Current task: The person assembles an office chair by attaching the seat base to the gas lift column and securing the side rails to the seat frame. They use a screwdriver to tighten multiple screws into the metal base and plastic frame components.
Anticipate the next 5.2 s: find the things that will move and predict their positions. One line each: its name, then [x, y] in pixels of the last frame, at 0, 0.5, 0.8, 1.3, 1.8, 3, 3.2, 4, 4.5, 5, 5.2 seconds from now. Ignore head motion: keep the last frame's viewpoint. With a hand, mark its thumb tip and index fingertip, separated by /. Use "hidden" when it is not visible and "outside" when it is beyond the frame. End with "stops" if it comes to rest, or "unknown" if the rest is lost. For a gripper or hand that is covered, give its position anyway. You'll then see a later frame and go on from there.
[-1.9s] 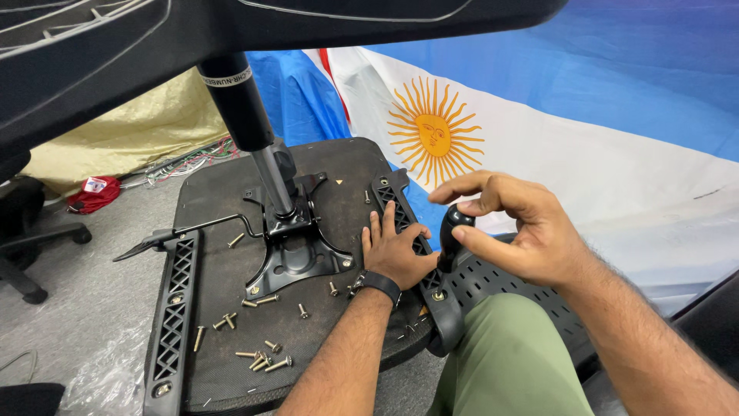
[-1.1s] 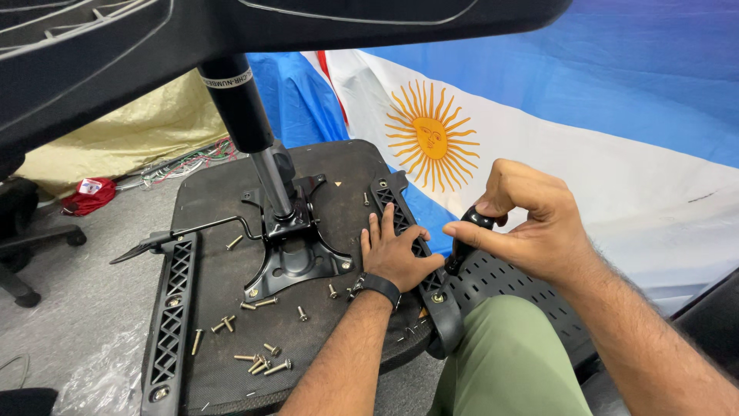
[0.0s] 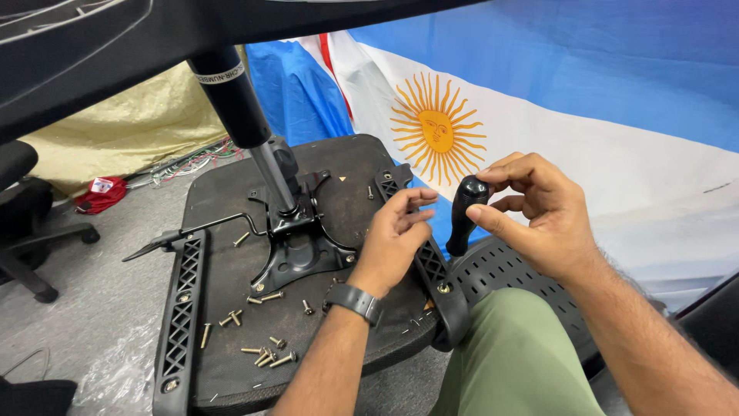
black-handled screwdriver: [463, 220] [444, 218] [443, 218] [442, 232] [433, 234] [423, 247] [441, 248] [431, 237] [457, 235] [433, 237] [421, 235]
left hand: [433, 225]/[436, 193] [458, 224]/[447, 178] [451, 225]/[449, 180] [455, 185]/[456, 180] [418, 175]/[432, 182] [445, 192]/[406, 209] [456, 202]/[446, 180] [419, 177]/[424, 200] [459, 190]/[462, 176] [446, 184]/[426, 193] [409, 176]/[411, 190]
right hand: [479, 214]/[488, 180] [458, 240]/[448, 245] [449, 257]/[431, 270] [431, 258]/[420, 266] [435, 260]/[427, 268] [435, 263]/[429, 269] [433, 261]/[430, 268] [435, 259]/[428, 263] [431, 257]/[436, 268] [434, 258]/[427, 262] [432, 258]/[425, 264]

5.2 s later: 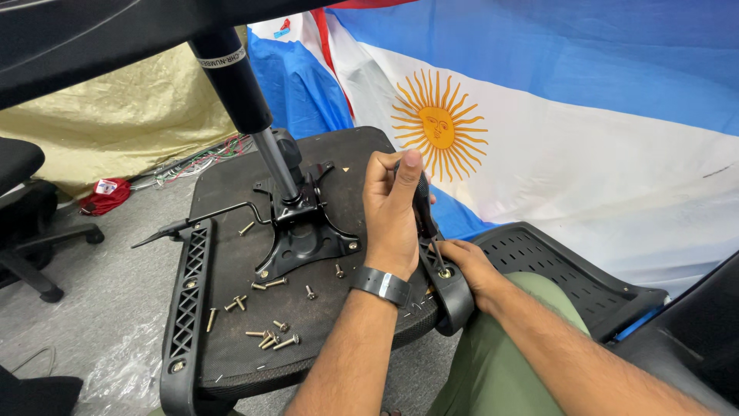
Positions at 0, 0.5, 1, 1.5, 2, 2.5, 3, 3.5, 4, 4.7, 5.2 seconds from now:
black-handled screwdriver: [424, 213] [437, 205] [459, 212] [428, 221] [445, 216] [443, 223] [445, 224] [446, 225] [454, 230] [466, 239] [471, 188]
left hand: [411, 155]/[413, 170] [410, 154]/[444, 155] [461, 161]/[469, 169] [442, 168]/[419, 186] [443, 175]/[457, 167] [459, 166]/[459, 210] [416, 165]/[443, 195] [465, 173]/[460, 187] [471, 168]/[490, 177] [511, 191]/[499, 217] [477, 175]/[487, 166]

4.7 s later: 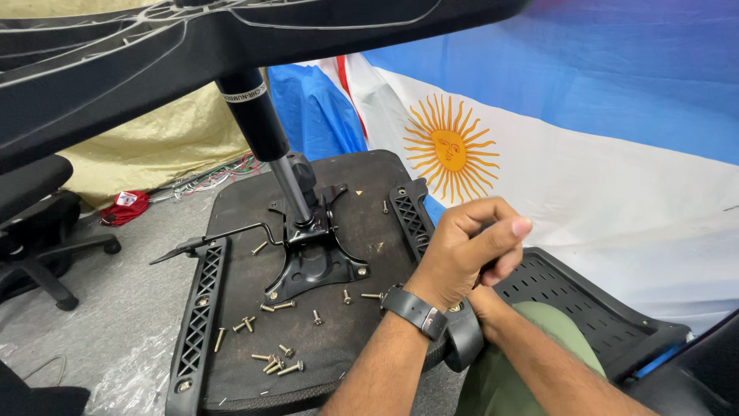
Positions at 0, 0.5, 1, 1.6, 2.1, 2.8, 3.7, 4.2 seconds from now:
black-handled screwdriver: [476, 268] [481, 217] [475, 246] [463, 238] [455, 232] [469, 221] [466, 236] [470, 238]
left hand: [522, 222]/[510, 246] [487, 205]/[497, 195] [492, 200]/[491, 240] [462, 185]/[481, 217] [455, 169]/[457, 194] [458, 221]/[474, 204] [474, 274]/[462, 267] [473, 281]/[459, 268]
right hand: [446, 268]/[434, 266] [448, 270]/[437, 263] [449, 270]/[439, 272] [439, 269]/[432, 269] [442, 269]/[438, 277] [468, 232]/[458, 167] [453, 245]/[482, 209] [453, 236]/[496, 217]

